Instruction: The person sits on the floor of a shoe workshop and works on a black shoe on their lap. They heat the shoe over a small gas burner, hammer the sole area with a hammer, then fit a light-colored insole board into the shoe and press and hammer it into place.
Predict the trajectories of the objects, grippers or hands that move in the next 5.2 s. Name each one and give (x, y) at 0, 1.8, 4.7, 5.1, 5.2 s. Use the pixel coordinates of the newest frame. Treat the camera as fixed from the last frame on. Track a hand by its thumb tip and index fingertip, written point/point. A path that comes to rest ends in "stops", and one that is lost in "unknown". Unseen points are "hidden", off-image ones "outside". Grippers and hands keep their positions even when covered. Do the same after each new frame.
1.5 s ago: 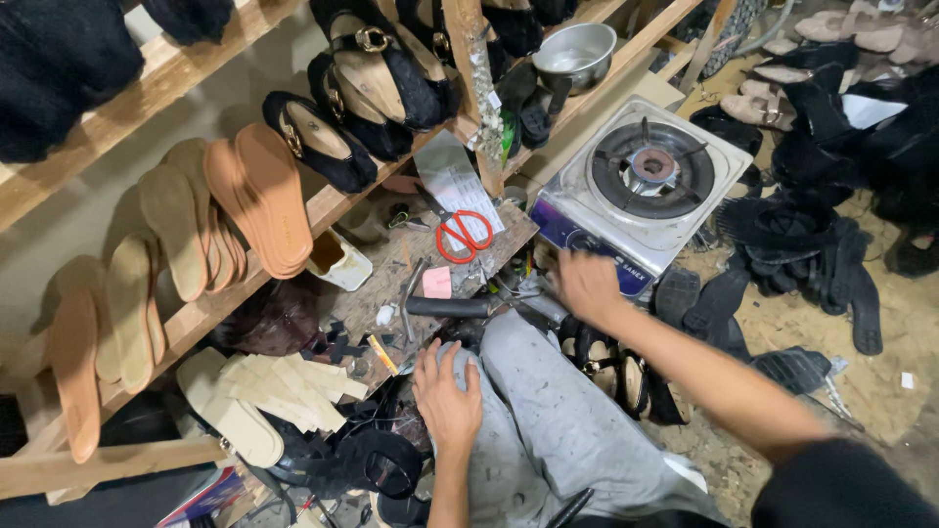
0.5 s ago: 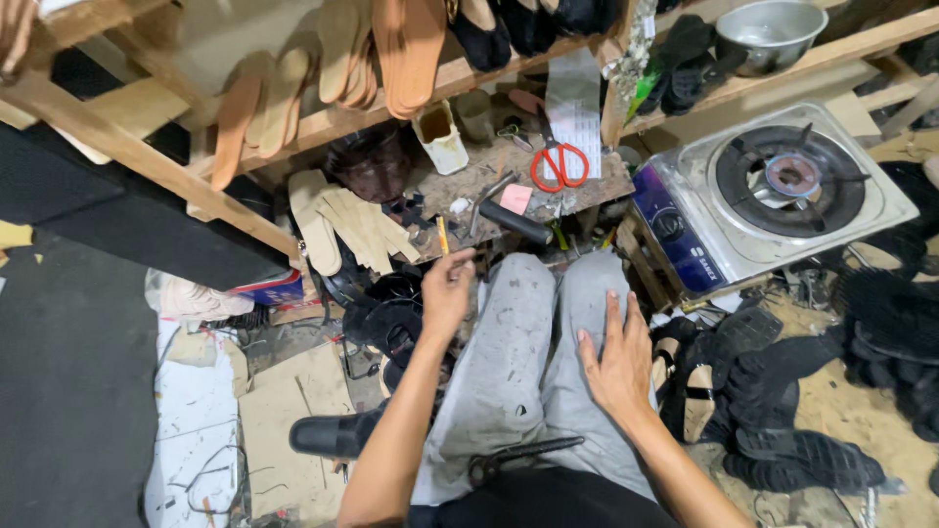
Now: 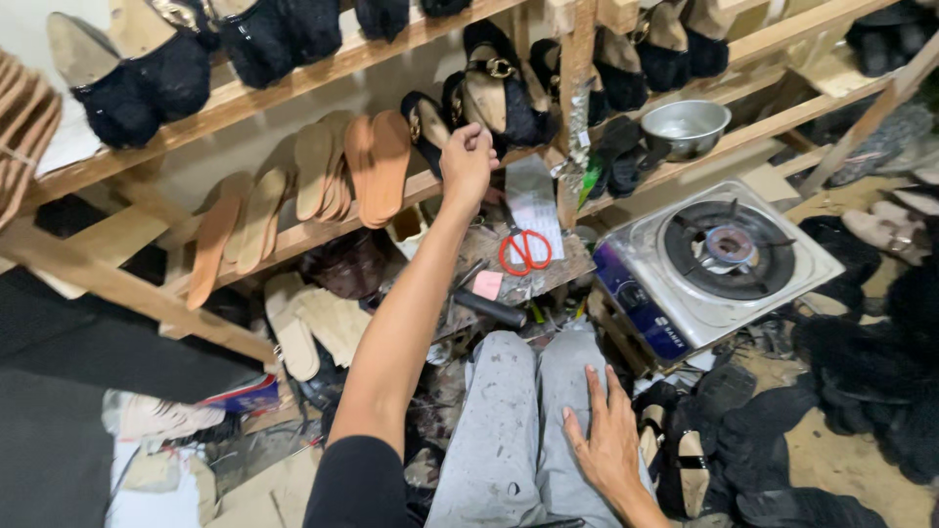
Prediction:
left hand: (490, 126)/(487, 120) (532, 378)/(511, 340) unknown
right hand: (567, 413)/(594, 367) outside (559, 360)/(551, 345) (543, 387)/(534, 375) (546, 388)/(534, 374)

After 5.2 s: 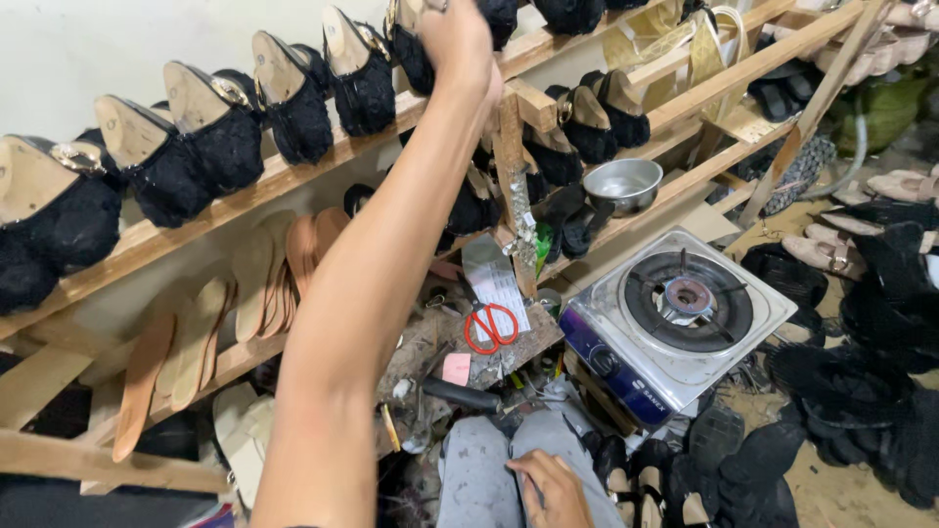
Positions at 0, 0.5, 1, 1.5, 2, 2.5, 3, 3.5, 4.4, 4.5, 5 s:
black buckled shoe on a last: (420, 47) (525, 374) (524, 468) (516, 469) (516, 469) (516, 469) (516, 473) (505, 455) (514, 445) (513, 446) (505, 456)
beige insole board strip: hidden hidden hidden hidden (286, 464) (487, 479) (705, 273) (702, 283) (703, 284) (703, 284) (721, 297)
left hand: outside (462, 396)/(472, 370) (482, 509)/(487, 462) (332, 443)/(312, 443) (309, 447)/(299, 435) (454, 488)/(439, 455) (449, 487)/(458, 481) (453, 479)/(443, 462) (457, 450)/(453, 440) (453, 451)/(452, 442) (444, 452)/(433, 435)
right hand: (528, 479)/(514, 465) (591, 465)/(596, 439) (627, 475)/(639, 448) (622, 472)/(628, 446) (618, 473)/(623, 449) (562, 461)/(557, 454) (727, 301)/(728, 300) (723, 311)/(731, 310) (721, 308)/(731, 310) (721, 309)/(732, 310) (736, 323)/(748, 325)

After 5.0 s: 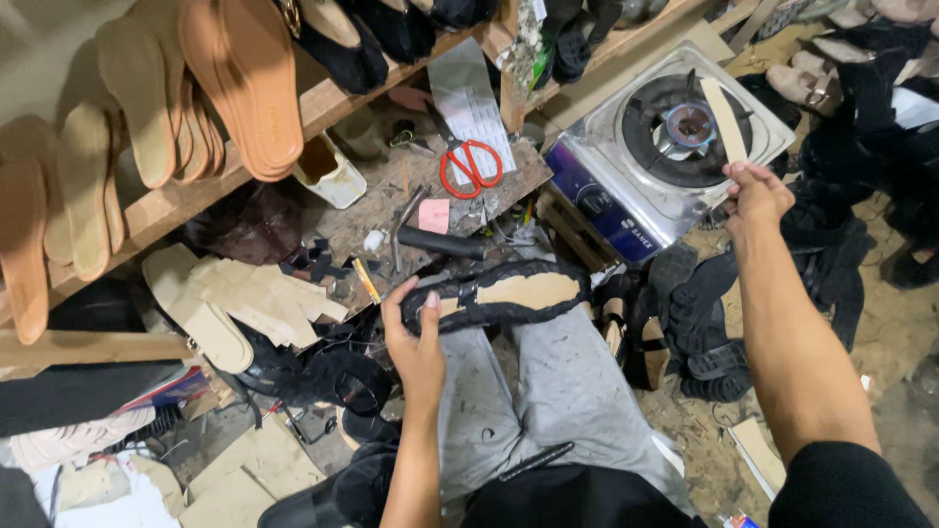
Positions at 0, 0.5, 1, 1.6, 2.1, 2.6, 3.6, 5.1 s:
black buckled shoe on a last: (496, 298) (497, 294) (503, 291) (503, 298) (490, 301) (488, 301) (508, 287) (516, 285)
hammer with black handle: (431, 241) (431, 241) (431, 241) (431, 241) (431, 241) (431, 241) (653, 420) (562, 316)
beige insole board strip: (725, 123) (710, 115) (590, 166) (501, 282) (500, 288) (490, 297) (510, 284) (497, 282)
left hand: (432, 298)/(417, 282) (417, 295)/(425, 280) (415, 288)/(428, 273) (415, 284)/(429, 272) (430, 294)/(420, 279) (428, 306)/(415, 290) (445, 297)/(430, 280) (415, 295)/(433, 274)
right hand: (734, 153)/(745, 155) (723, 143)/(738, 142) (658, 208)/(662, 200) (571, 283)/(569, 274) (564, 283)/(562, 273) (465, 239)/(465, 220) (564, 402)/(561, 361) (556, 346)/(563, 331)

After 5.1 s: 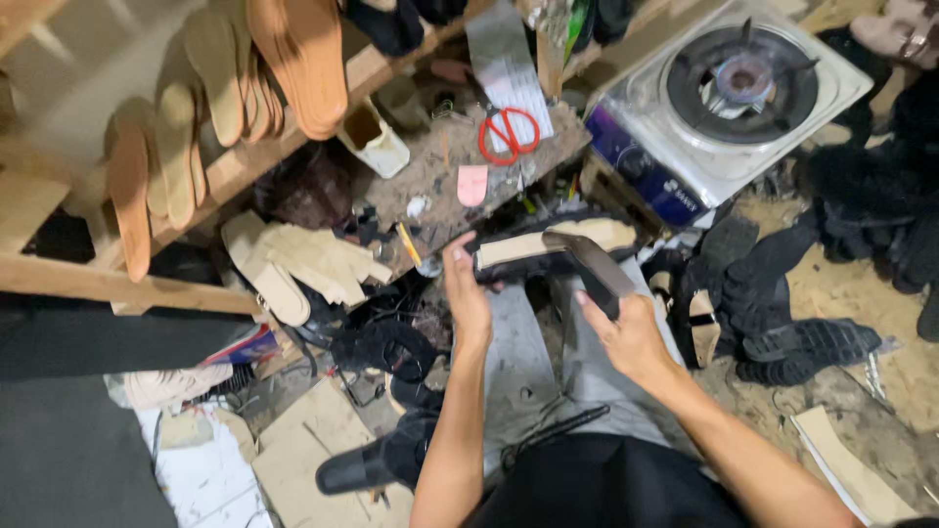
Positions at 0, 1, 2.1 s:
hammer with black handle: (599, 271) (663, 270) (599, 280)
right hand: (592, 299)/(600, 286) (631, 297)/(631, 307) (592, 302)/(595, 295)

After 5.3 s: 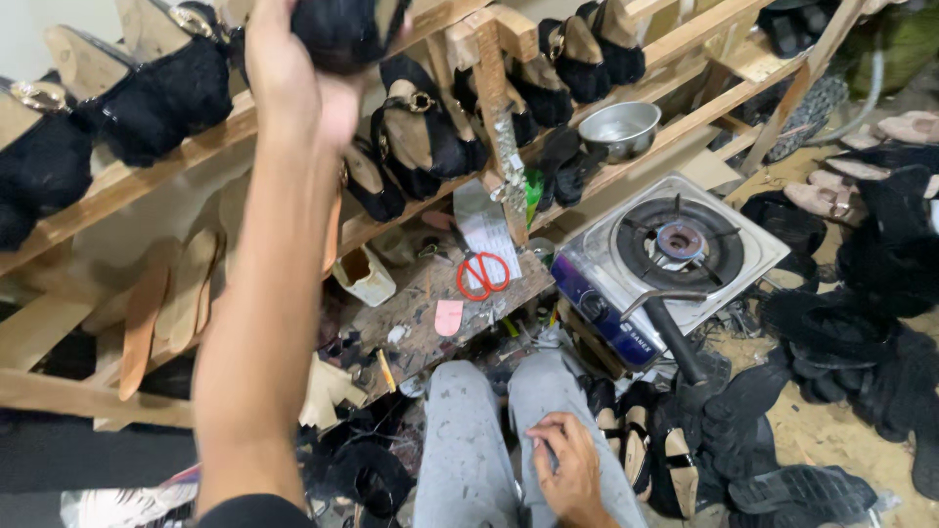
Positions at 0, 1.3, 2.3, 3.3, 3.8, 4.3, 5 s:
beige insole board strip: hidden hidden (488, 434) (707, 228) (706, 233) (576, 319) (496, 395)
right hand: (540, 442)/(533, 432) (598, 421)/(603, 406) (547, 422)/(550, 413) (737, 254)/(744, 253) (735, 257)/(743, 258) (647, 331)/(646, 330) (559, 385)/(560, 383)

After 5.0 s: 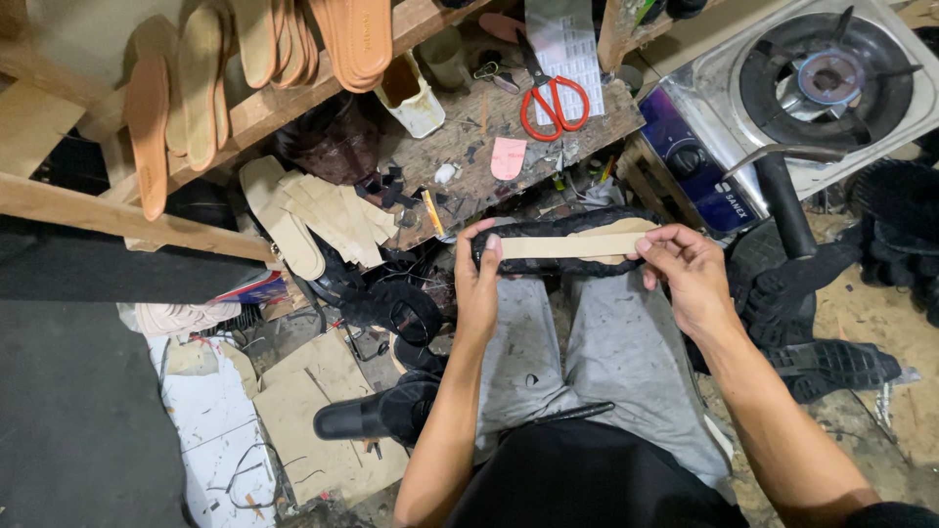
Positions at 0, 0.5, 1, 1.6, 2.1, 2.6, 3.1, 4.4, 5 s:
black buckled shoe on a last: (566, 246) (568, 244) (576, 240) (570, 243) (583, 241) (574, 242) (577, 238) stops
hammer with black handle: (781, 194) (773, 180) (751, 213) (627, 279) (665, 316) (678, 323) (650, 288) (606, 297) (616, 279)
left hand: (492, 243)/(495, 225) (502, 242)/(493, 223) (511, 236)/(499, 217) (509, 237)/(500, 221) (484, 236)/(501, 225) (519, 239)/(499, 225) (523, 236)/(502, 222) (484, 231)/(505, 221) (484, 232)/(505, 218)
right hand: (644, 242)/(643, 240) (742, 208)/(775, 186) (716, 246)/(736, 231) (602, 304)/(607, 300) (607, 312)/(609, 305) (636, 330)/(641, 309) (631, 316)/(643, 307) (584, 320)/(588, 304) (607, 312)/(613, 298)

